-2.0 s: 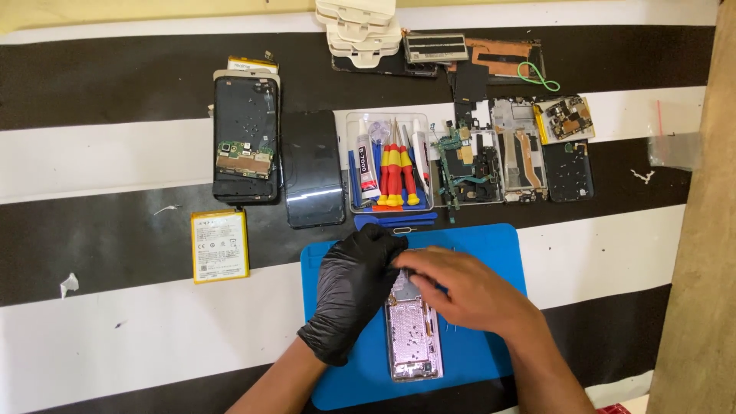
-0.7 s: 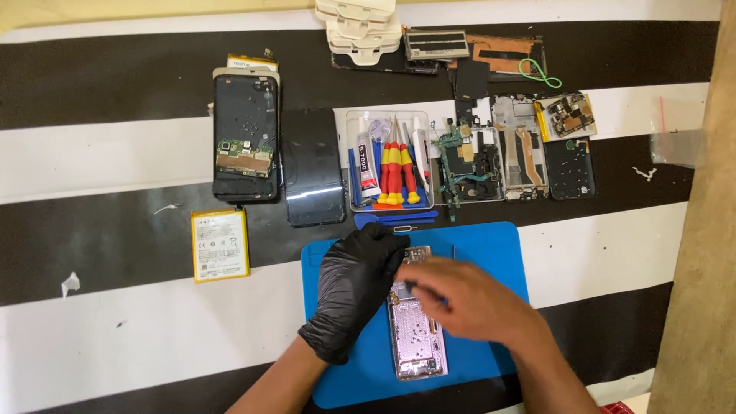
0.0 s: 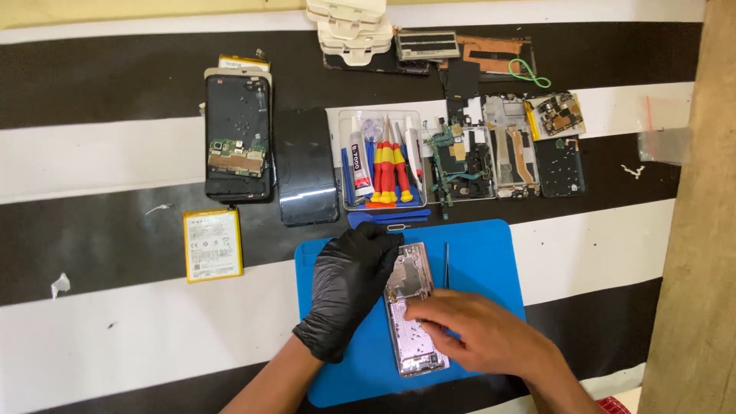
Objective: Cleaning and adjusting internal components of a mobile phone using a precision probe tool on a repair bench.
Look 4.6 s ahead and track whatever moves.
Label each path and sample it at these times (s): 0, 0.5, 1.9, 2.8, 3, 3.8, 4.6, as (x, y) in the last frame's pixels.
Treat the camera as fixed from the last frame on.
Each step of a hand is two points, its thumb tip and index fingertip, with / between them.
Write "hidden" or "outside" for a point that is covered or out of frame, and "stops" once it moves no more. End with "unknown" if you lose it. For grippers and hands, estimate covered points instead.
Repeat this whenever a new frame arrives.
pink opened phone chassis: (415, 309) (417, 309) (414, 311) (398, 307) (389, 291) stops
thin black-handled probe tool: (435, 325) (442, 330) (464, 357) (423, 367) (433, 358) (412, 363) (396, 348)
left hand: (396, 248)/(396, 238) (399, 249)/(398, 238) (399, 249)/(394, 239) (377, 350)/(373, 295) (364, 337)/(362, 291) (382, 356)/(364, 285) (382, 356)/(366, 285)
right hand: (421, 340)/(405, 325) (429, 344)/(414, 329) (472, 355)/(480, 342) (442, 388)/(426, 363) (444, 372)/(431, 357) (413, 373)/(407, 356) (396, 370)/(384, 355)

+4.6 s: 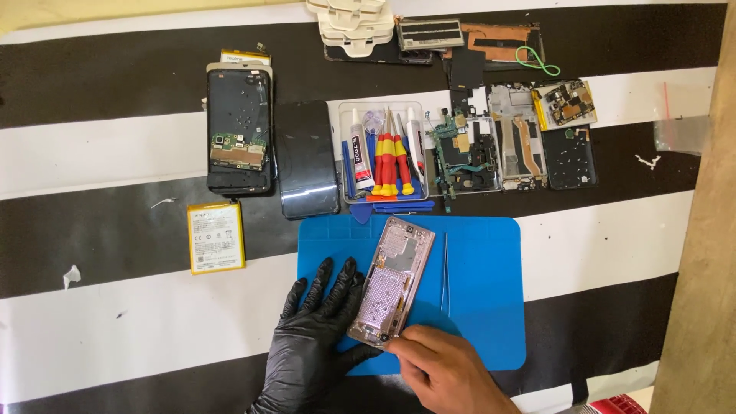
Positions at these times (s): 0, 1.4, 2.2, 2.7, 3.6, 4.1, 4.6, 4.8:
right hand: (397, 363)/(384, 347) (411, 375)/(394, 348) (405, 368)/(389, 348) (400, 361)/(382, 344) (381, 355)/(369, 344) (375, 359)/(360, 341) (374, 351)/(359, 344) (373, 358)/(360, 342)

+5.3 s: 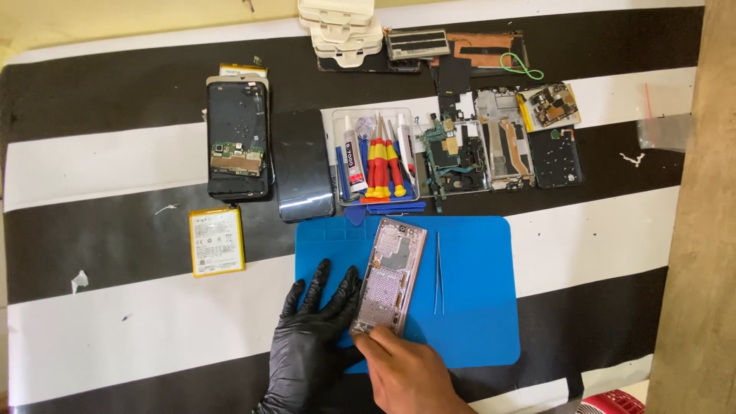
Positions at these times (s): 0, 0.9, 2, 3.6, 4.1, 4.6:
thin black-handled probe tool: hidden hidden hidden (416, 279) (383, 245) (379, 236)
right hand: (362, 360)/(353, 339) (364, 358)/(355, 342) (365, 343)/(356, 326) (400, 290)/(391, 283) (397, 238)/(398, 216) (391, 233)/(385, 222)

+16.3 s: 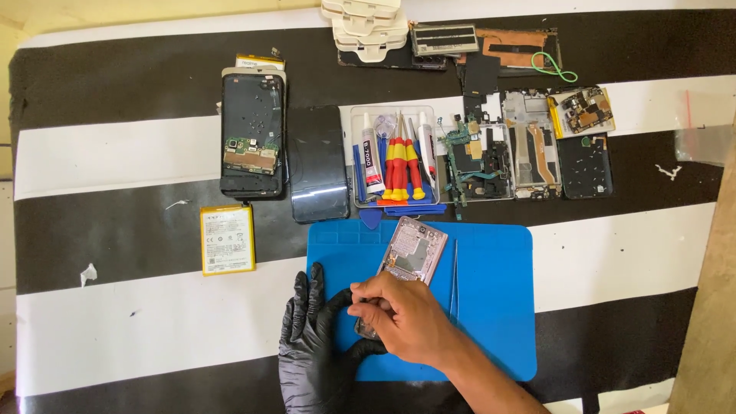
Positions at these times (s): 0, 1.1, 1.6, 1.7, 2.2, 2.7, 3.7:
thin black-handled probe tool: (377, 304) (390, 317) (403, 324) (407, 321) (486, 229) (456, 211) (454, 207)
right hand: (353, 313)/(359, 296) (370, 329)/(373, 316) (384, 333)/(383, 319) (389, 331)/(388, 317) (487, 221)/(507, 204) (452, 204)/(463, 187) (449, 208)/(472, 198)

